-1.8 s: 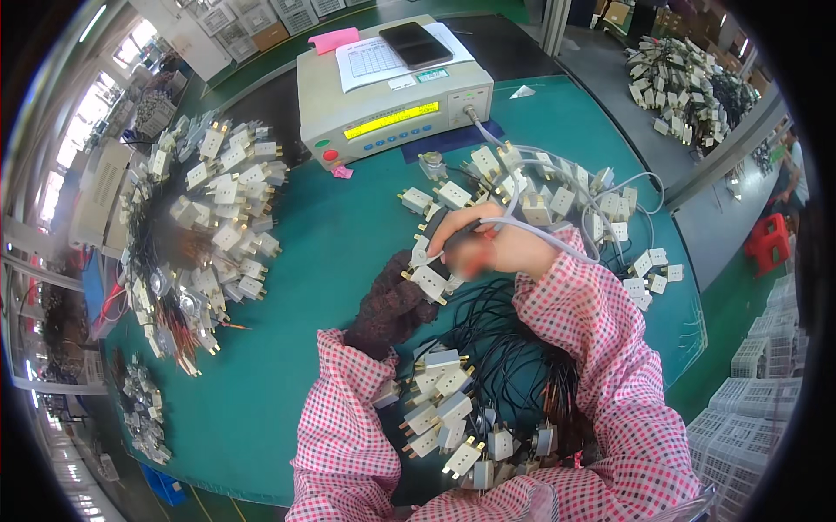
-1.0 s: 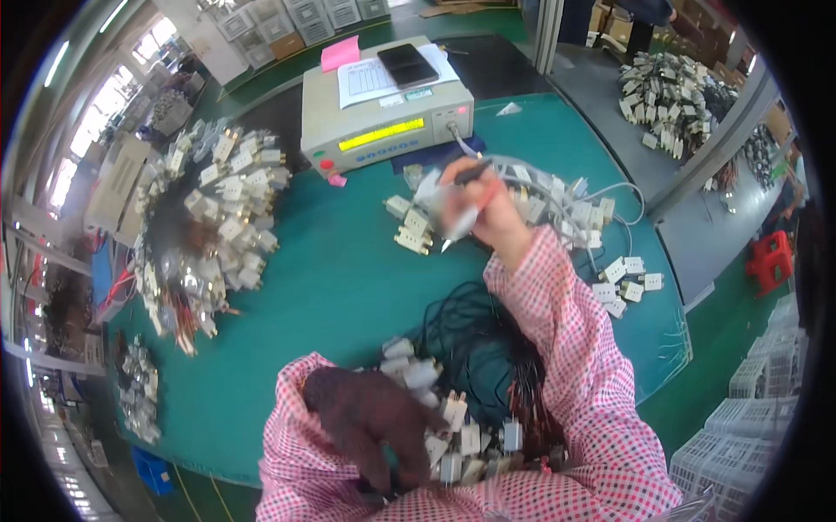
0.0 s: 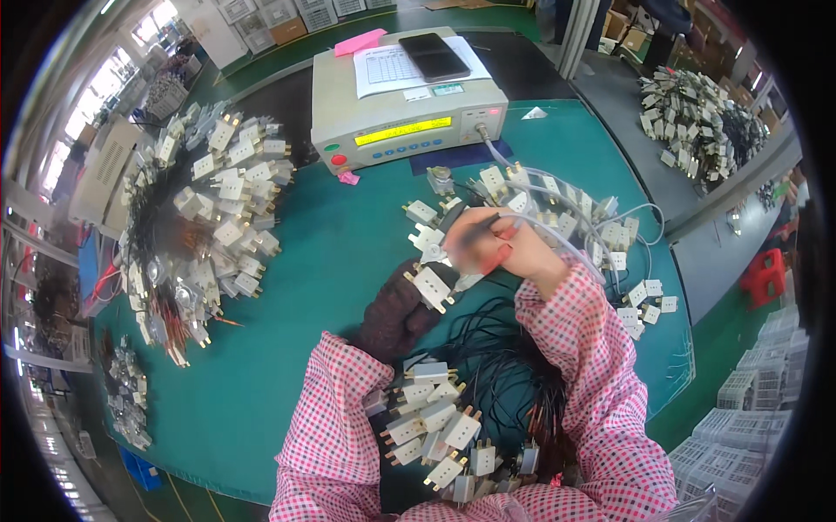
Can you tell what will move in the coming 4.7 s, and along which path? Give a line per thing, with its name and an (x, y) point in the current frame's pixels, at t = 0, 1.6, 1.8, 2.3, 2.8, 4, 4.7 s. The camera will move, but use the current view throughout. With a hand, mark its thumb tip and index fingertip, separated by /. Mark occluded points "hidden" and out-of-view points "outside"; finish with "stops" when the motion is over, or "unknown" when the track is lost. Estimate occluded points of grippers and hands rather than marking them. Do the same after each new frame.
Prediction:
red and black test clip probes: (475, 248) (492, 197) (475, 206) (473, 229) (459, 240) stops
white thermostat with black lead: (430, 286) (445, 390) stops
white thermostat with black lead: (428, 241) (428, 241) (436, 236) (420, 257) (423, 265) (435, 255) (434, 257)
left hand: (397, 281)/(424, 264) (441, 359)/(446, 348) (415, 254)/(416, 240) (418, 266)/(438, 240) (425, 265)/(439, 247) (427, 252)/(450, 231) (420, 249)/(442, 231)
right hand: (469, 249)/(444, 249) (490, 181)/(481, 164) (474, 200)/(465, 184) (474, 226)/(455, 217) (465, 241)/(444, 237) stops

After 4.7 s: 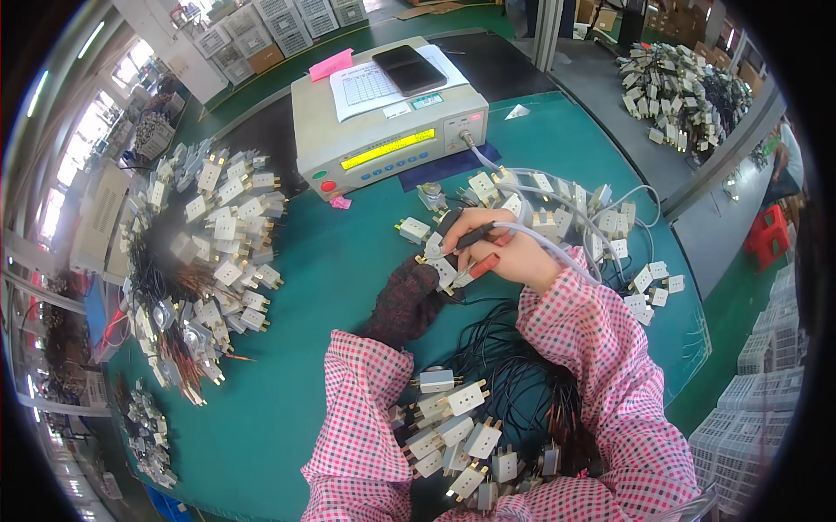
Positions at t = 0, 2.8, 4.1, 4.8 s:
red and black test clip probes: (468, 252) (422, 227) (418, 262) (460, 192)
white thermostat with black lead: hidden hidden (403, 300) (482, 466)
left hand: (428, 265)/(448, 243) (384, 236)/(373, 216) (397, 306)/(401, 275) (425, 332)/(431, 311)
right hand: (470, 253)/(448, 249) (426, 214)/(411, 200) (430, 264)/(399, 271) (464, 189)/(451, 186)

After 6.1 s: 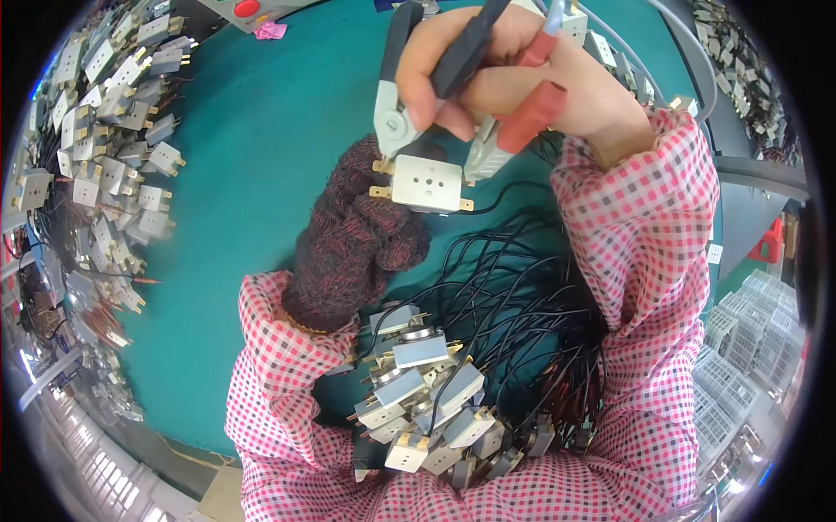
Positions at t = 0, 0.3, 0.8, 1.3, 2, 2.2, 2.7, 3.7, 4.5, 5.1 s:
red and black test clip probes: (470, 98) (474, 94) (471, 114) (512, 38) (503, 58) (476, 77) (483, 70) (554, 5) (507, 1) (436, 47)
white thermostat with black lead: (426, 184) (429, 182) (438, 187) (503, 336) (503, 336) (503, 336) (503, 336) hidden hidden hidden
white thermostat with black lead: hidden hidden hidden (441, 96) (428, 152) (421, 158) (430, 149) hidden (507, 357) (507, 357)
white thermostat with black lead: hidden hidden hidden hidden hidden hidden hidden hidden (330, 224) (313, 152)
left hand: (321, 166)/(428, 116) (381, 189)/(412, 131) (419, 163)/(447, 144) (435, 152)/(418, 94) (402, 139)/(415, 82) (394, 151)/(408, 88) (405, 168)/(416, 88) (474, 370)/(530, 322) (445, 218)/(362, 109) (366, 138)/(372, 87)
right hand: (486, 106)/(436, 127) (487, 119)/(448, 147) (458, 131)/(423, 150) (528, 11)/outside (526, 67)/(465, 64) (498, 71)/(443, 79) (481, 77)/(455, 105) outside outside (418, 55)/(381, 44)

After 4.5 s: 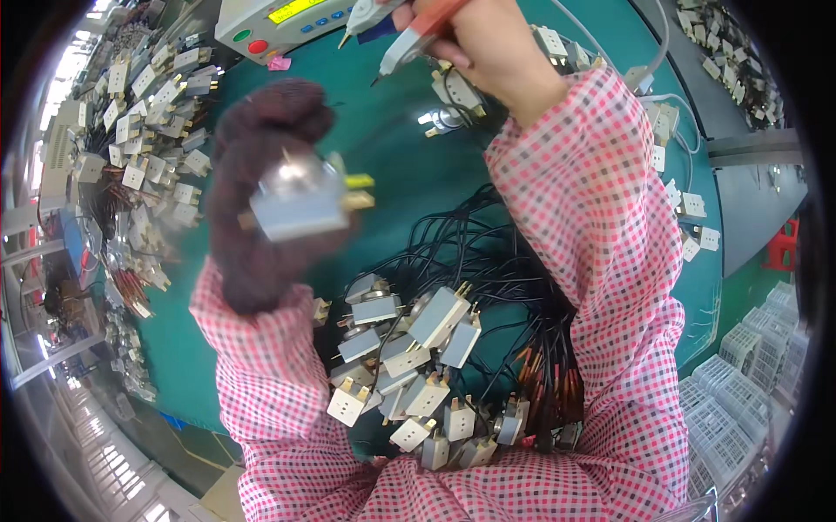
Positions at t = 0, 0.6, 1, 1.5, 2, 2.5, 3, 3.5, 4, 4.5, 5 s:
red and black test clip probes: (402, 29) (360, 75) (327, 96) (341, 151) (325, 164) outside outside (367, 89) (362, 181) (331, 209) (457, 82)
white thermostat with black lead: (300, 206) (294, 157) (273, 178) (331, 195) (345, 204) (489, 343) stops
white thermostat with black lead: hidden hidden hidden hidden hidden hidden (470, 64) (349, 223) (364, 214) (354, 227) (426, 373)
left hand: (358, 189)/(308, 124) (307, 141)/(325, 109) (232, 182)/(279, 148) (310, 207)/(332, 127) (329, 115)/(342, 108) (333, 379)/(333, 269) (468, 85)/(445, 16) (314, 187)/(361, 165) (354, 241)/(348, 186) (342, 251)/(337, 197) (398, 383)/(439, 352)
right hand: outside/(382, 3) (350, 82)/(322, 79) (324, 89)/(282, 99) (354, 149)/(318, 162) (328, 165)/(309, 184) outside outside (368, 87)/(327, 96) (388, 182)/(346, 197) (344, 220)/(333, 230) (456, 70)/(437, 43)

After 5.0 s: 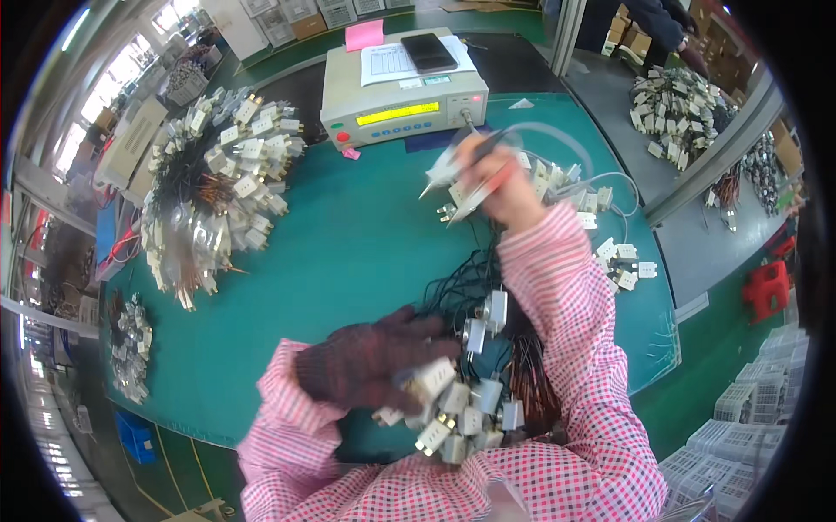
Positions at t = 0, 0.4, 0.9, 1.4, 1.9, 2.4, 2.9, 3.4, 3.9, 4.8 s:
red and black test clip probes: (470, 176) (490, 157) (417, 188) (417, 199) (412, 199) (491, 150) (496, 142) (486, 151) (473, 154) (473, 159)
white thermostat with black lead: (434, 378) (406, 344) (406, 344) (406, 344) (406, 344) (406, 344) hidden hidden hidden hidden
white thermostat with black lead: hidden (431, 191) (400, 223) (408, 231) (408, 235) hidden hidden hidden hidden hidden
white thermostat with black lead: hidden hidden hidden hidden hidden (452, 189) (448, 211) (436, 243) (434, 257) (443, 244)
left hand: (413, 380)/(448, 349) (434, 208)/(426, 184) (395, 230)/(406, 208) (406, 235)/(410, 214) (406, 244)/(409, 214) (432, 216)/(443, 188) (454, 231)/(447, 190) (441, 268)/(437, 235) (426, 265)/(442, 225) (435, 267)/(436, 227)
right hand: (470, 170)/(463, 155) (492, 157)/(480, 145) (422, 188)/(407, 190) (430, 201)/(412, 204) (414, 205)/(404, 211) (489, 150)/(481, 132) (498, 141)/(490, 124) (484, 149)/(471, 135) (474, 153)/(457, 144) (471, 158)/(453, 149)

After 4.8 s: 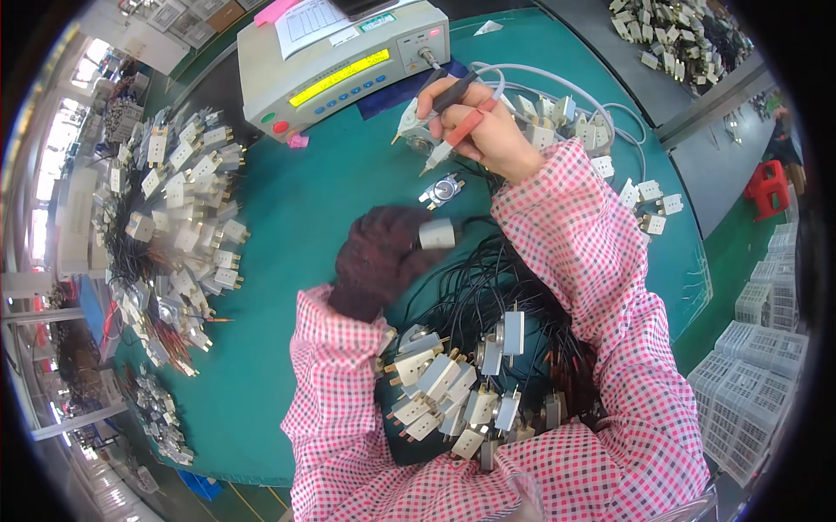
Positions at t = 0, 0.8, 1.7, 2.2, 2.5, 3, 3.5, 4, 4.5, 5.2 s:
red and black test clip probes: (447, 119) (436, 179) (420, 189) (430, 213) (416, 174) (409, 195) (410, 186) (381, 202) (408, 175) (466, 101)
white thermostat with black lead: (436, 235) (419, 225) (425, 224) (428, 253) stops
white thermostat with black lead: hidden hidden hidden (380, 241) (383, 235) (395, 232) (393, 230) (374, 238) (394, 234) (412, 326)
left hand: (433, 257)/(421, 210) (432, 245)/(424, 210) (431, 250)/(425, 209) (392, 267)/(387, 224) (360, 245)/(386, 212) (377, 212)/(403, 207) (393, 195)/(416, 188) (370, 204)/(395, 189) (374, 245)/(401, 223) (436, 206)/(422, 181)
right hand: (445, 117)/(417, 112) (444, 182)/(426, 195) (424, 191)/(428, 199) (429, 213)/(421, 223) (424, 168)/(406, 178) (417, 199)/(391, 208) (422, 190)/(427, 199) (389, 208)/(390, 219) (415, 178)/(404, 187) (460, 97)/(444, 85)

